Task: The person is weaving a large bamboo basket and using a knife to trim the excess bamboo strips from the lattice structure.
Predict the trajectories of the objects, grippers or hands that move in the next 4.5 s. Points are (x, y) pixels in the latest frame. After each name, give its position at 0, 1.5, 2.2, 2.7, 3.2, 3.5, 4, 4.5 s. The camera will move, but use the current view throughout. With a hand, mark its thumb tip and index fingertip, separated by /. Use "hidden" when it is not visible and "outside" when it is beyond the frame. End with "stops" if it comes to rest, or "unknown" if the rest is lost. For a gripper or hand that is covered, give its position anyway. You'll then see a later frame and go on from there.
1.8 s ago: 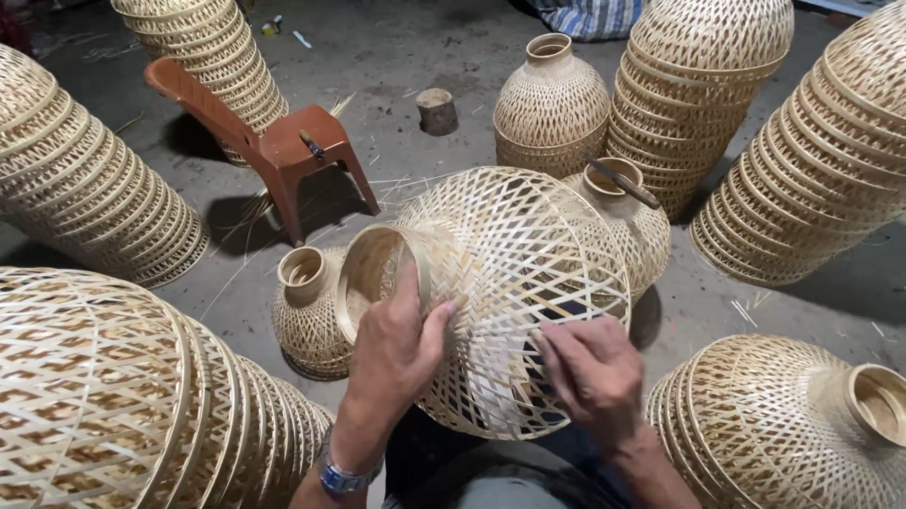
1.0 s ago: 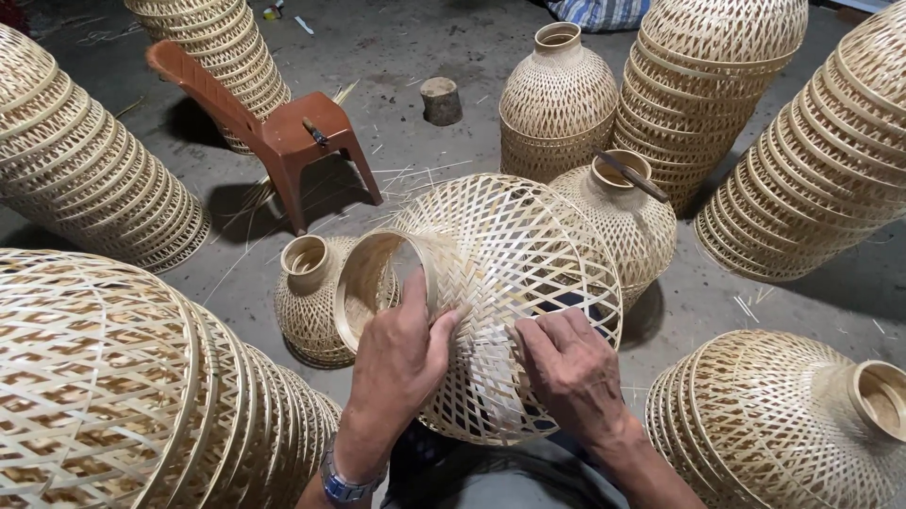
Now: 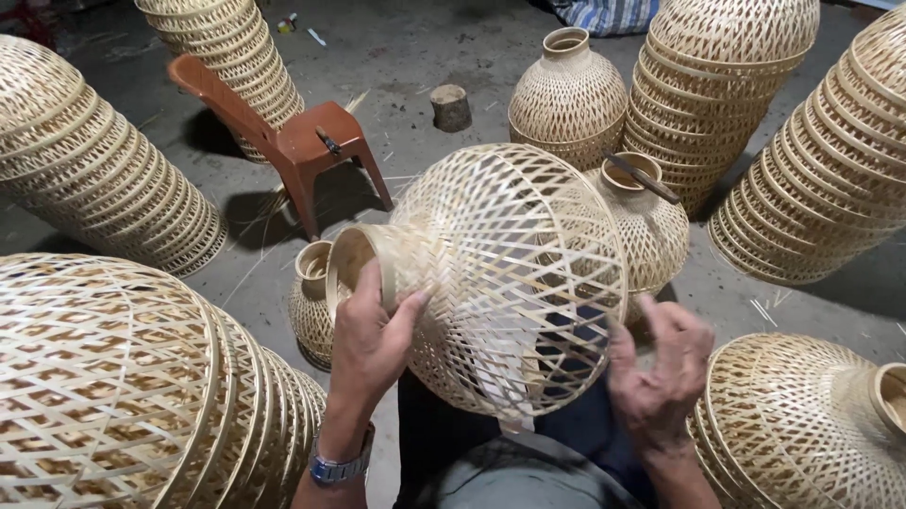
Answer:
woven bamboo basket with narrow neck: (491, 280) (483, 273) (489, 289) (497, 300) (499, 295) (499, 298) (496, 290) (484, 286)
left hand: (425, 291)/(409, 260) (383, 274)/(377, 248) (402, 267)/(399, 250) (428, 267)/(423, 252) (429, 264)/(425, 247) (430, 267)/(425, 251) (422, 266)/(419, 247) (412, 263)/(406, 243)
right hand: (611, 325)/(646, 300) (610, 325)/(624, 283) (581, 294)/(591, 252) (564, 286)/(547, 265) (564, 287)/(547, 274) (564, 291)/(549, 280) (560, 305)/(555, 275) (589, 307)/(590, 284)

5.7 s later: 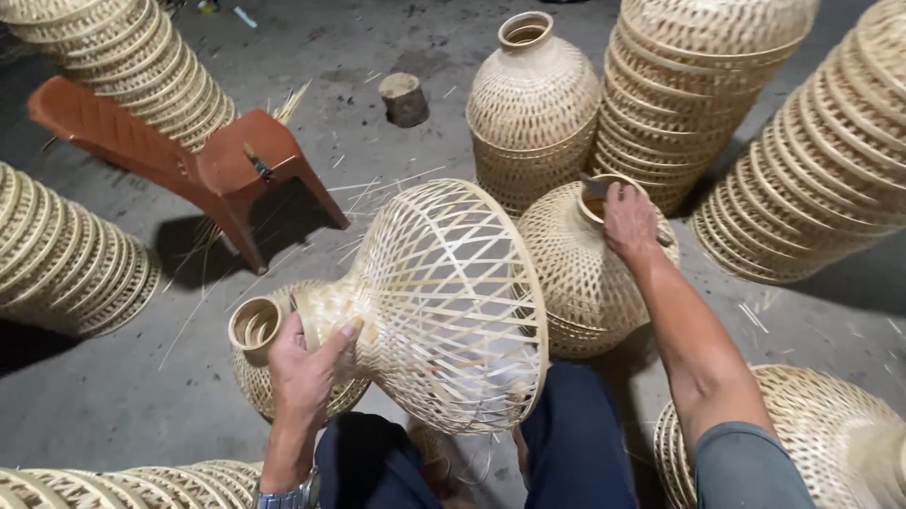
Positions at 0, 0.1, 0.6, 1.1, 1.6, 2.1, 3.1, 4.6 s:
woven bamboo basket with narrow neck: (436, 305) (435, 301) (426, 315) (429, 314) (421, 313) (421, 311) (430, 336) (432, 330)
knife with long wooden handle: (626, 211) (630, 206) (647, 276) (689, 417) (713, 419) (716, 418) (706, 405) (662, 436)
left hand: (349, 326)/(337, 303) (348, 321)/(336, 299) (343, 313)/(331, 297) (341, 319)/(325, 292) (332, 337)/(312, 303) (335, 339)/(314, 308) (342, 342)/(323, 310) (353, 343)/(332, 315)
right hand: (612, 206)/(616, 186) (616, 205)/(619, 184) (630, 257)/(627, 269) (604, 378)/(593, 323) (596, 371)/(589, 308) (583, 364)/(559, 301) (604, 351)/(556, 316) (566, 395)/(535, 338)

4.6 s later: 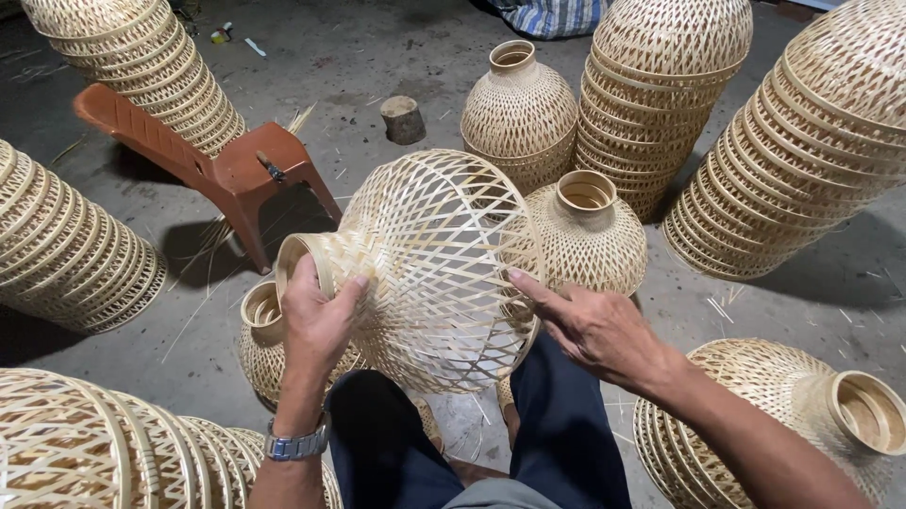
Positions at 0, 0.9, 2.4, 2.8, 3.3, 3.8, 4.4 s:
woven bamboo basket with narrow neck: (428, 271) (426, 274) (442, 275) (457, 298) (462, 331) (459, 294) (464, 301)
knife with long wooden handle: (609, 322) (606, 323) (595, 326) (630, 308) (666, 325) (644, 370) (583, 376)
left hand: (362, 278)/(343, 257) (360, 281)/(342, 260) (373, 287)/(359, 274) (384, 278)/(370, 264) (401, 272)/(389, 263) (385, 264)/(378, 247) (390, 271)/(379, 258)
right hand: (540, 324)/(513, 275) (538, 326)/(510, 275) (525, 304)/(506, 268) (558, 307)/(514, 286) (574, 324)/(524, 310) (604, 303)/(608, 323) (561, 319)/(542, 317)

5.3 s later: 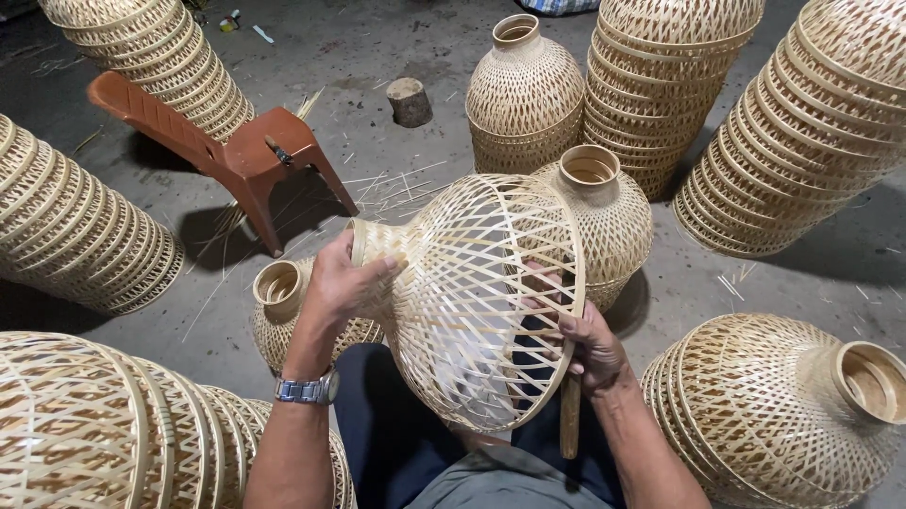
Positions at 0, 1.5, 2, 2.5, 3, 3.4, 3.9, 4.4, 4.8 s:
woven bamboo basket with narrow neck: (476, 298) (452, 278) (446, 258) (439, 217) (431, 188) (435, 224) (428, 229) (430, 226) (425, 256)
knife with long wooden handle: (572, 375) (579, 352) (577, 343) (571, 347) (582, 307) (566, 343) (574, 308) (557, 312) (570, 316)
left hand: (393, 260)/(387, 240) (366, 268)/(359, 242) (362, 270)/(353, 242) (352, 267)/(342, 250) (356, 287)/(334, 287) (347, 263)/(351, 257) (353, 287)/(349, 283) (349, 280)/(350, 273) (342, 280)/(343, 280)
right hand: (565, 319)/(537, 280) (564, 297)/(544, 280) (545, 307)/(543, 279) (545, 306)/(542, 280) (558, 264)/(546, 250) (532, 304)/(525, 287) (546, 257)/(547, 239) (515, 278)/(523, 255) (527, 280)/(537, 252)

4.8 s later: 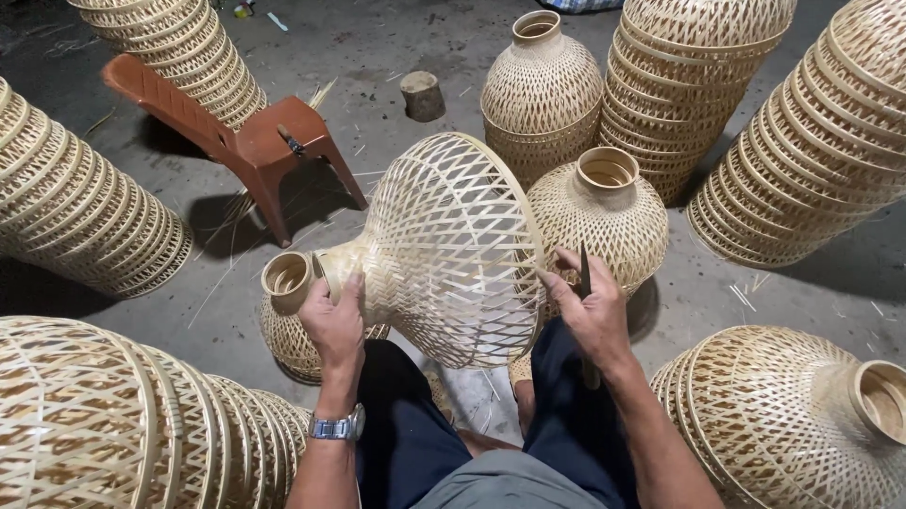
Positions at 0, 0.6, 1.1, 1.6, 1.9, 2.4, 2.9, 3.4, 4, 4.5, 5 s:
woven bamboo basket with narrow neck: (442, 252) (442, 250) (432, 241) (431, 239) (431, 240) (432, 244) (442, 261) (449, 274) (433, 251) stops
knife with long wooden handle: (587, 317) (588, 308) (629, 316) (635, 311) (632, 315) (569, 351) (611, 323) (605, 320) (643, 323) stops
left hand: (357, 273)/(358, 274) (354, 278)/(351, 270) (346, 275)/(341, 268) (348, 276)/(345, 272) (350, 276)/(345, 275) (363, 272)/(359, 281) (355, 271)/(350, 265) (357, 277)/(357, 272) (342, 268)/(340, 260) stops
right hand: (545, 280)/(556, 252) (547, 268)/(561, 239) (557, 285)/(561, 235) (552, 285)/(556, 218) (543, 287)/(531, 239) (493, 329)/(469, 295) (604, 264)/(602, 245) (577, 272)/(572, 247) (556, 286)/(575, 230) (558, 282)/(574, 221) (555, 286)/(556, 228)

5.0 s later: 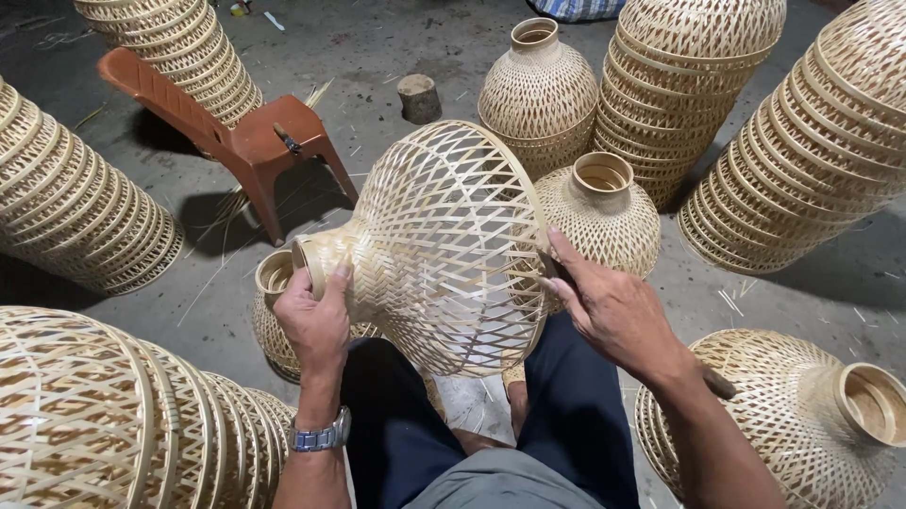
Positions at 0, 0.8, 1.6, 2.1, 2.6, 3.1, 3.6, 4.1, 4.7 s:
woven bamboo basket with narrow neck: (436, 250) (429, 235) (437, 207) (449, 223) (439, 235) (441, 222) (454, 231) (462, 249) (477, 261)
knife with long wooden handle: (636, 322) (649, 330) (609, 295) (574, 312) (574, 322) (565, 316) (570, 328) (592, 332) (609, 339)
left hand: (342, 265)/(339, 258) (340, 263)/(333, 255) (348, 267)/(346, 267) (340, 254)/(350, 278) (352, 272)/(353, 273) (351, 282)/(345, 264) (324, 274)/(353, 268) (386, 315)/(402, 299) (400, 334)/(420, 311)
right hand: (551, 284)/(553, 227) (553, 298)/(566, 225) (580, 239)/(569, 221) (540, 278)/(528, 266) (547, 270)/(543, 251) (541, 278)/(535, 258) (554, 289)/(545, 277) (581, 290)/(570, 276) (598, 293)/(584, 275)

